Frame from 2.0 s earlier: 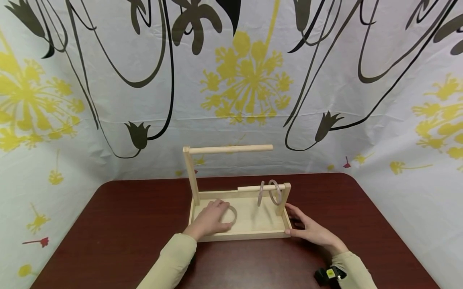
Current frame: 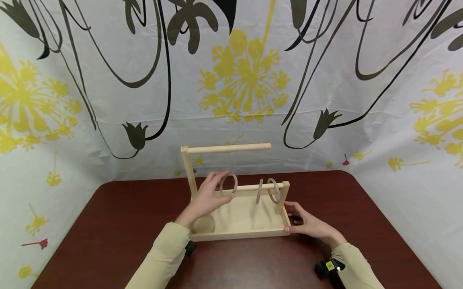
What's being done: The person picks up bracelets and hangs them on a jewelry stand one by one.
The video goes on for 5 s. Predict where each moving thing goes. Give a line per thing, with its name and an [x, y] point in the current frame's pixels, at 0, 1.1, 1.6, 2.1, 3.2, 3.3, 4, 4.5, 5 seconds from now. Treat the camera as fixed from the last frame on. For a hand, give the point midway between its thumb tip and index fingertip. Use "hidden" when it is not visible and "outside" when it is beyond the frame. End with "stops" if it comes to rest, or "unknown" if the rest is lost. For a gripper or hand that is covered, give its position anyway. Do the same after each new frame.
pale pink bangle: [229, 185] [258, 172] [282, 165] [286, 152] [259, 149] [257, 149] [234, 148] [215, 146] [202, 145]
left hand: [236, 183] [266, 170] [289, 164] [293, 151] [267, 147] [264, 148] [241, 148] [223, 147] [210, 148]

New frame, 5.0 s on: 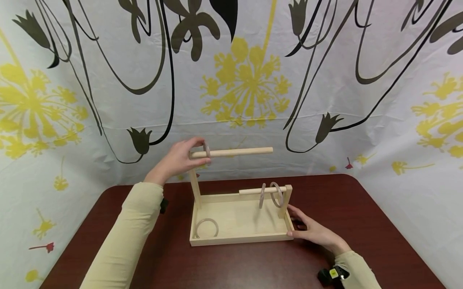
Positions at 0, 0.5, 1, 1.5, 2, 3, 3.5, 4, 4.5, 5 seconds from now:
pale pink bangle: [205, 149] [204, 155] [204, 160] stops
left hand: [213, 152] [210, 155] [207, 154] [196, 161] [194, 180] [203, 217] [214, 229] [218, 229] [225, 224] [227, 221]

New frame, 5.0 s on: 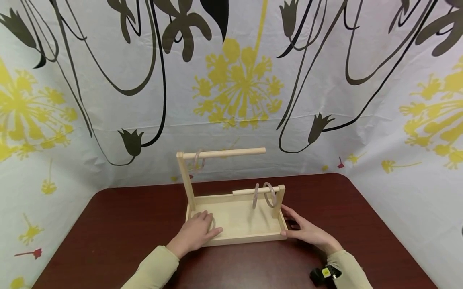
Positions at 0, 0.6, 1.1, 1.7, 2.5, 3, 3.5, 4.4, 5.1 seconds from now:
pale pink bangle: [204, 223] [212, 223] [212, 222] [214, 219] [217, 209] [221, 198] [230, 190] [253, 174] [280, 153]
left hand: [221, 222] [227, 221] [223, 223] [223, 214] [225, 205] [229, 194] [237, 185] [261, 171] [288, 149]

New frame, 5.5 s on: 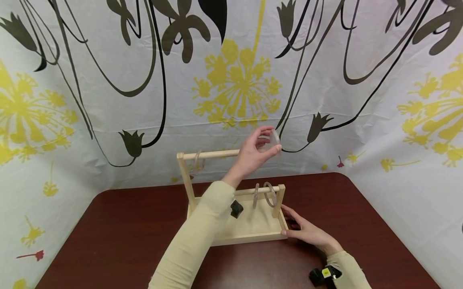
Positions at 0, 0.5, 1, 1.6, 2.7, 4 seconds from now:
pale pink bangle: [275, 142] [269, 144] [262, 149] [250, 156] [230, 156] [208, 158]
left hand: [281, 138] [276, 140] [270, 147] [258, 153] [237, 152] [216, 155]

